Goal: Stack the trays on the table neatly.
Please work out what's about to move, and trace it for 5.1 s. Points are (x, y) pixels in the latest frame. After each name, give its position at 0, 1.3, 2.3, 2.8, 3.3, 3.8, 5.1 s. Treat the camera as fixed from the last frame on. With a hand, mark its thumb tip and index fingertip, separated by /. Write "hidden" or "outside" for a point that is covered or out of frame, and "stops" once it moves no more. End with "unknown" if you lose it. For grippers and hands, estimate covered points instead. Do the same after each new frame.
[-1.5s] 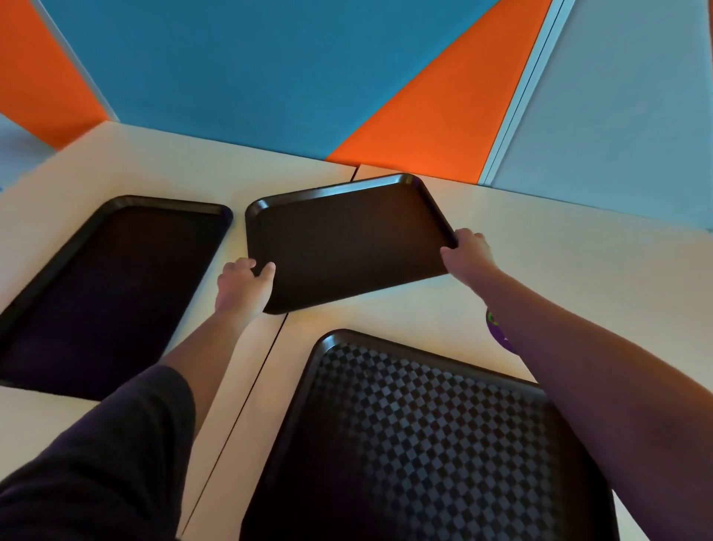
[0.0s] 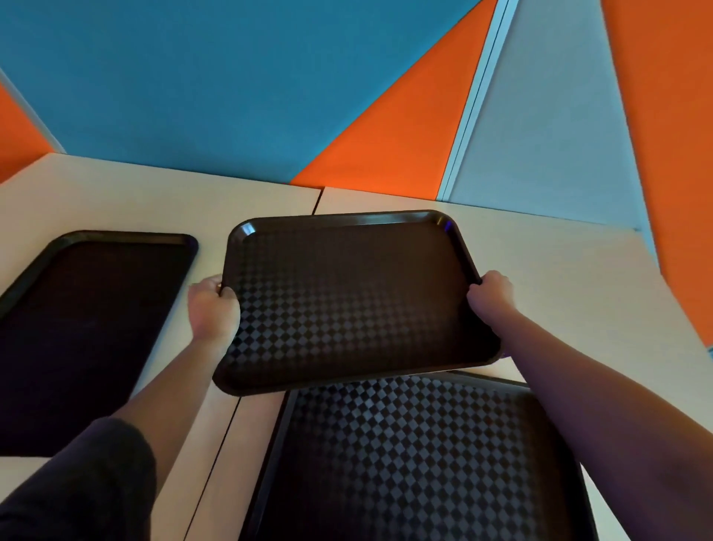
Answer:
dark checkered plastic tray: (352, 299) (395, 427) (409, 438) stops
black plastic tray: (78, 335) (78, 335) (78, 335) (78, 335) (87, 337) (80, 348) (209, 349)
left hand: (224, 294)/(236, 301) (263, 464)/(286, 443) (224, 455)/(216, 425) (32, 439)/(19, 418) outside outside (41, 328)/(52, 335)
right hand: (478, 287)/(482, 287) (591, 539)/(595, 518) (469, 438)/(478, 407) (257, 359)/(266, 331) (172, 310)/(177, 286) (163, 287)/(170, 269) (308, 330)/(321, 326)

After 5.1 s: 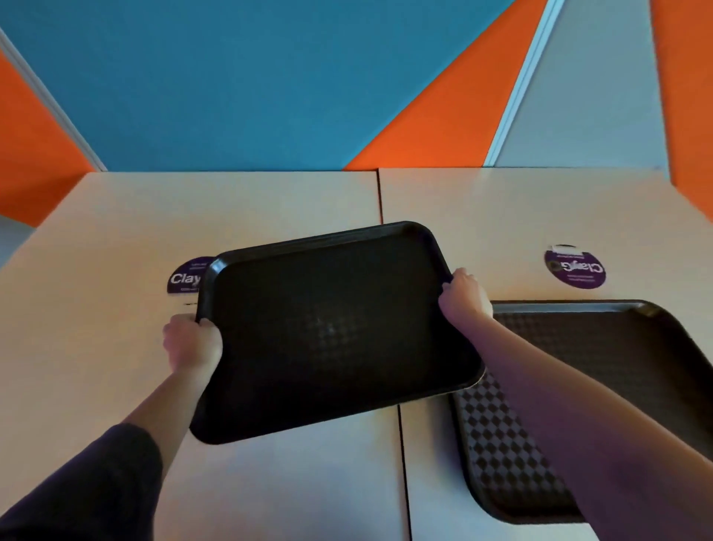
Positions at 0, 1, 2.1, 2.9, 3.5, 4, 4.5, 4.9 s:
black plastic tray: (332, 328) (576, 400) (567, 399) (379, 369) (164, 355) (115, 284) (115, 245) (126, 241)
left hand: (202, 326)/(211, 332) (450, 373)/(471, 390) (441, 376)/(431, 393) (211, 419)/(215, 440) outside outside outside/(1, 252) (28, 230)/(37, 243)
right hand: (449, 286)/(455, 282) outside (702, 376)/(706, 389) (513, 300)/(520, 307) (301, 303)/(320, 318) (232, 244)/(253, 260) (225, 228)/(240, 243) (230, 242)/(239, 245)

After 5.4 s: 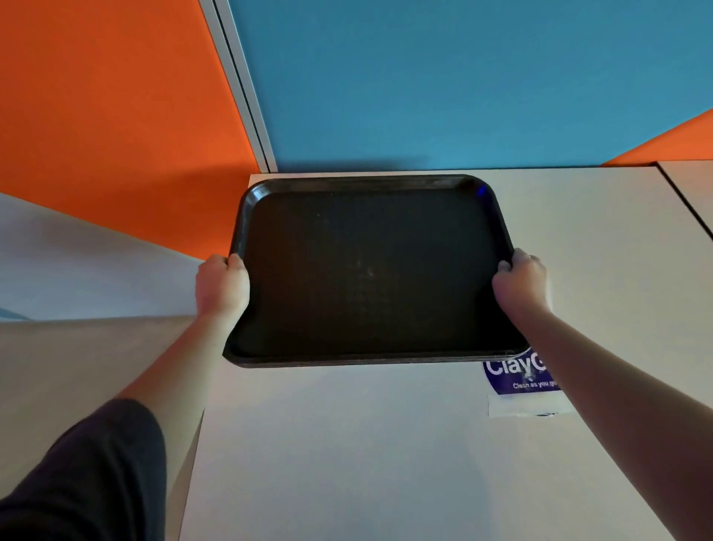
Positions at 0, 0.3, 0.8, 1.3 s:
black plastic tray: (373, 268) (371, 242) (372, 240) (382, 248)
left hand: (230, 255)/(234, 272) (236, 229)/(242, 246) (260, 231)/(254, 220) (363, 298)/(351, 281)
right hand: (507, 264)/(506, 272) (500, 239)/(500, 246) (504, 242)/(520, 233) (601, 303)/(604, 286)

